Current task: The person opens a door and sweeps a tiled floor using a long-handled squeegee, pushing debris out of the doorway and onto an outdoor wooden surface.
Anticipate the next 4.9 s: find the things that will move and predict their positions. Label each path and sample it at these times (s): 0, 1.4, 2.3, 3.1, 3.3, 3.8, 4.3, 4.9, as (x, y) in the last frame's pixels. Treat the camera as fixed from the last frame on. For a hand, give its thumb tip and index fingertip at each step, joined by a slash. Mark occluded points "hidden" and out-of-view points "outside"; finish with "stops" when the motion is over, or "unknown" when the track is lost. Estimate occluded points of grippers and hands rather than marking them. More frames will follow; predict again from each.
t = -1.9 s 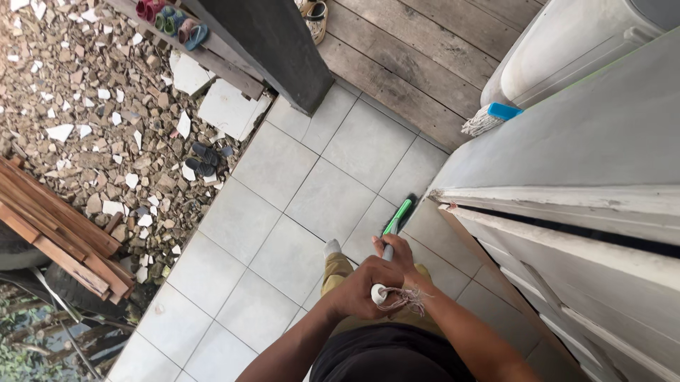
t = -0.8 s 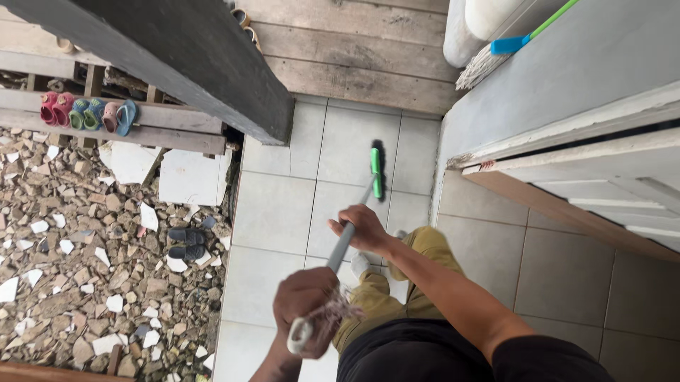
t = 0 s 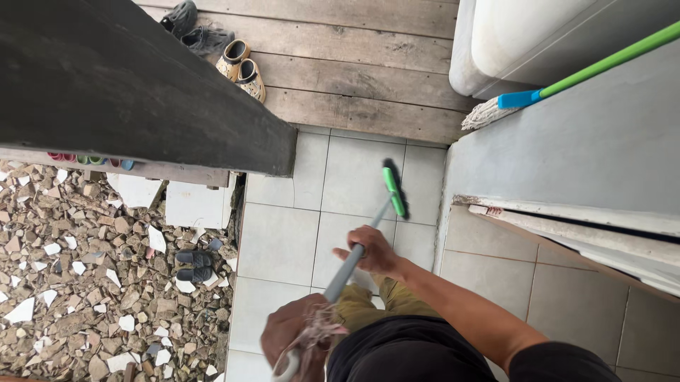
green-headed broom with long grey handle: (357, 251) (243, 217) (228, 227) (335, 200) (306, 209) (345, 232) (306, 253) (304, 259)
left hand: (330, 307)/(335, 308) (204, 276)/(196, 277) (180, 314)/(166, 312) (312, 234)/(306, 231) (283, 257)/(278, 257) (307, 288)/(293, 283) (291, 336)/(270, 325) (306, 327)/(292, 327)
right hand: (336, 255)/(357, 255) (258, 219)/(272, 220) (250, 226)/(261, 226) (331, 196)/(343, 194) (305, 198)/(318, 210) (339, 223)/(350, 223) (300, 233)/(315, 244) (299, 246)/(312, 255)

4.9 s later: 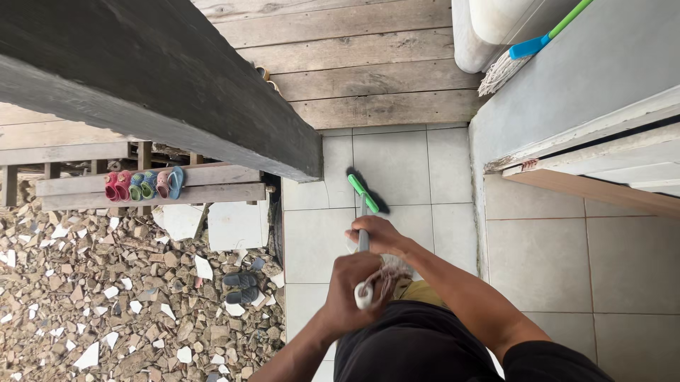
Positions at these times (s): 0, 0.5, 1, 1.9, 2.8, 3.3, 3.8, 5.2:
green-headed broom with long grey handle: (363, 236) (389, 219) (354, 267) (297, 280) (384, 275) (343, 289) (313, 280) (341, 182)
left hand: (390, 282)/(377, 285) (391, 255)/(388, 258) (354, 351)/(340, 345) (269, 357)/(268, 355) (362, 331)/(348, 328) outside/(292, 375) (297, 363)/(279, 355) (343, 203)/(333, 207)
right hand: (350, 235)/(364, 241) (378, 216)/(388, 220) (345, 259)/(359, 264) (309, 264)/(320, 264) (383, 258)/(392, 267) (339, 272)/(350, 272) (310, 264)/(323, 270) (330, 186)/(344, 196)

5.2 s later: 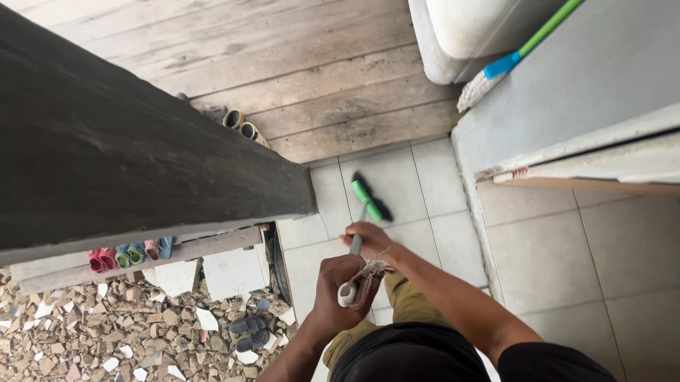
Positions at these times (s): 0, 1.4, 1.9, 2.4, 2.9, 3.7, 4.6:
green-headed broom with long grey handle: (357, 241) (381, 219) (357, 231) (320, 262) (332, 259) (404, 196) (373, 227)
left hand: (378, 277)/(369, 284) (387, 256)/(386, 259) (351, 270)/(351, 274) (320, 309)/(320, 308) (327, 301)/(328, 297) (398, 223)/(392, 225) (413, 271)/(398, 275)
right hand: (340, 240)/(356, 246) (372, 218)/(383, 220) (355, 232)/(367, 233) (323, 267)/(337, 258) (335, 264)/(347, 256) (394, 201)/(404, 204) (352, 232)/(368, 235)

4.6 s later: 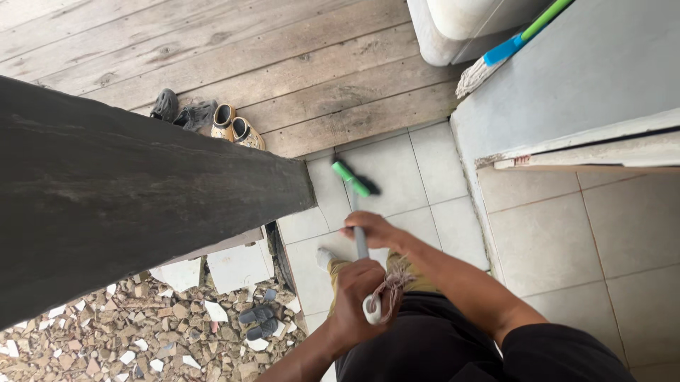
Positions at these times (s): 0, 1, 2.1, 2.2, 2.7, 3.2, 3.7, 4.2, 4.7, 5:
green-headed broom with long grey handle: (359, 233) (338, 301) (319, 371) (313, 370) (409, 325) (433, 348) (360, 379) (363, 365) outside (384, 351)
left hand: (392, 290)/(375, 296) outside outside outside outside outside outside outside outside outside
right hand: (343, 233)/(359, 235) (332, 293)/(344, 292) (312, 352)/(324, 350) (302, 354)/(318, 354) (393, 299)/(404, 301) (414, 317)/(426, 322) (339, 351)/(354, 351) (355, 332)/(368, 337) (273, 376)/outside (381, 321)/(390, 324)

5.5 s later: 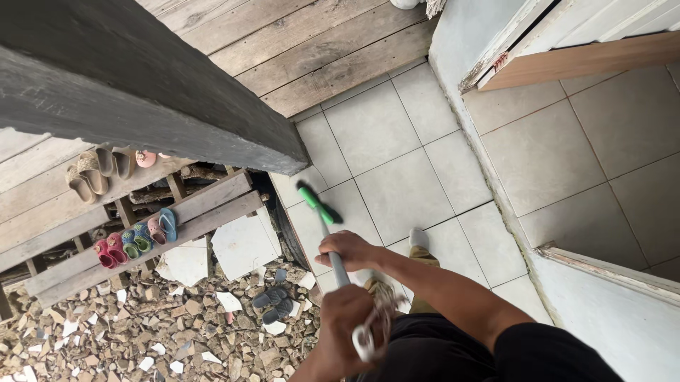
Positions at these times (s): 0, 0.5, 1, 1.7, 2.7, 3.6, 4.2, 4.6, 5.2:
green-headed broom with long grey handle: (335, 258) (412, 224) (352, 250) (327, 229) (328, 287) (348, 303) (464, 287) (426, 320) (427, 340)
left hand: (378, 337)/(366, 324) (426, 286)/(414, 290) (411, 352)/(387, 332) (364, 236)/(350, 267) (378, 324)/(360, 352) (403, 370)/outside (493, 363)/(477, 377) outside outside
right hand: (317, 260)/(332, 260) (399, 222)/(406, 222) (332, 247)/(348, 251) (314, 237)/(328, 237) (312, 286)/(329, 286) (328, 294)/(342, 296) (440, 268)/(449, 270) (397, 304)/(413, 306) (398, 323)/(412, 324)

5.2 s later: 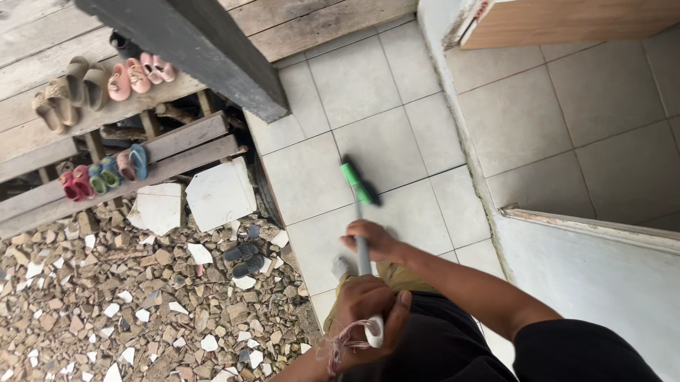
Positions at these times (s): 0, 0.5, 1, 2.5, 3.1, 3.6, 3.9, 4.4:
green-headed broom with long grey handle: (361, 243) (340, 265) (284, 280) (310, 277) (411, 266) (389, 307) (459, 277) (355, 305)
left hand: (402, 300)/(385, 322) (340, 349)/(318, 364) (300, 330)/(278, 355) (292, 338)/(282, 359) (398, 313)/(388, 325) outside (477, 353)/(462, 364) (432, 372)/outside
right hand: (344, 242)/(358, 245) (336, 255)/(349, 258) (275, 271)/(291, 274) (308, 265)/(320, 271) (402, 253)/(412, 259) (363, 290)/(372, 291) (437, 257)/(447, 259) (331, 288)/(344, 286)

